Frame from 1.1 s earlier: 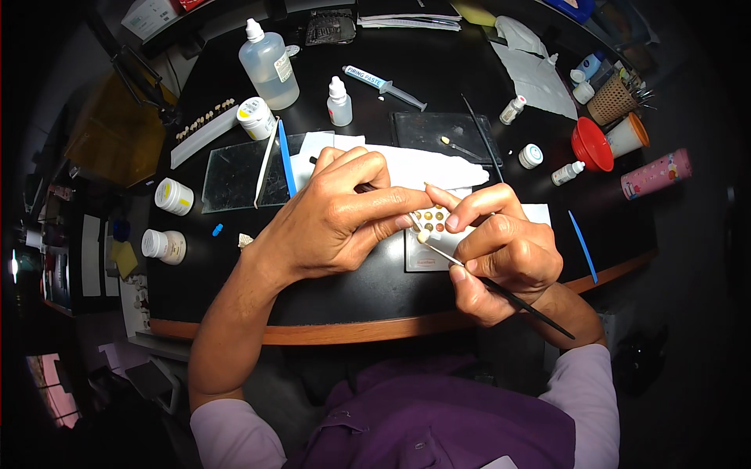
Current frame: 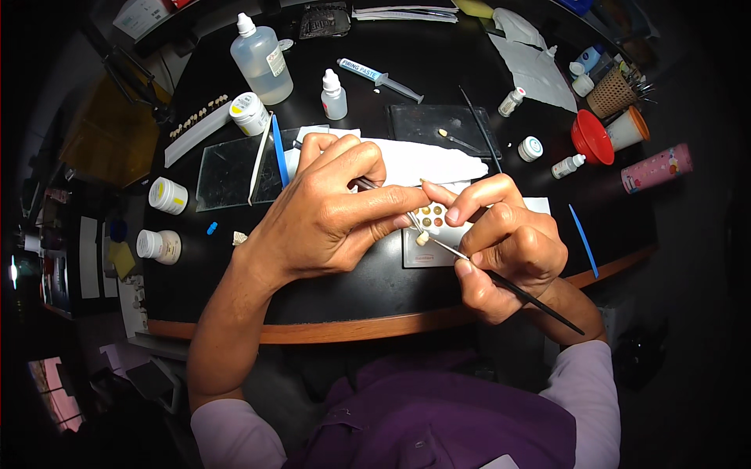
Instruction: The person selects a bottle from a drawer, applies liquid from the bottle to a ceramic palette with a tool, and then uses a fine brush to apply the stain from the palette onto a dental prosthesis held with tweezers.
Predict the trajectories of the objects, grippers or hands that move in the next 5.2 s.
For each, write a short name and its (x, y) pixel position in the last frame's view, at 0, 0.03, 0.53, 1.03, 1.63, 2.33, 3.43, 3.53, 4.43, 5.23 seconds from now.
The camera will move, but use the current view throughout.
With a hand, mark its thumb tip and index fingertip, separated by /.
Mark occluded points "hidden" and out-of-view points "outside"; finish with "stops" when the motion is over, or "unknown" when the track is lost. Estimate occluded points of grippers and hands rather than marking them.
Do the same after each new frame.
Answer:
fine black-handled brush: (508, 285) (508, 285) (503, 286) (501, 288) (496, 283) (474, 282) (509, 282) stops
small ivory dental crown: (422, 238) (422, 238) (421, 235) (421, 235) (413, 223) (412, 220) (420, 235) (420, 235) hidden (415, 236)
left hand: (400, 220)/(416, 199) (401, 221)/(415, 200) (400, 219)/(418, 195) (400, 219)/(416, 196) (409, 213)/(422, 196) (390, 212)/(397, 189) (397, 226)/(416, 192) (396, 226)/(415, 192) unknown
right hand: (458, 255)/(483, 261) (459, 255)/(483, 260) (455, 259)/(477, 266) (452, 258)/(479, 265) (447, 253)/(474, 261) (435, 260)/(454, 267) (460, 258)/(486, 259) (458, 256)/(485, 260) stops

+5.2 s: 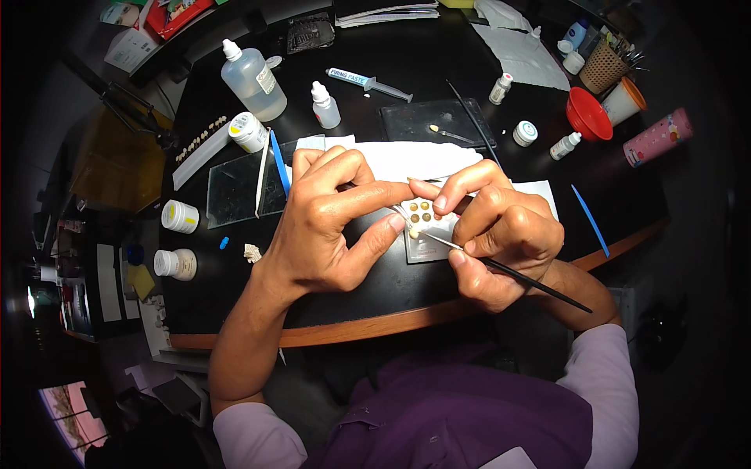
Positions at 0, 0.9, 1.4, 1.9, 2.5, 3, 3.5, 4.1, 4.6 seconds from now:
fine black-handled brush: (506, 269) (510, 272) (509, 268) (495, 255) (515, 263) (514, 278) stops
metal tweezers: (351, 186) (353, 187) (354, 185) (362, 182) (367, 185) (362, 192) (360, 192) (359, 192) hidden
small ivory dental crown: (414, 232) (414, 236) (414, 233) (408, 207) (419, 224) (424, 237) (425, 238) (423, 238) hidden
left hand: (388, 226)/(406, 187) (392, 230)/(406, 188) (394, 227)/(407, 186) (400, 206)/(416, 190) (405, 217)/(416, 189) (400, 229)/(405, 201) stops
right hand: (454, 247)/(477, 251) (458, 247)/(480, 254) (459, 246)/(480, 251) (439, 235)/(470, 234) (462, 239)/(484, 240) (462, 253)/(496, 256) (460, 254)/(488, 258) stops

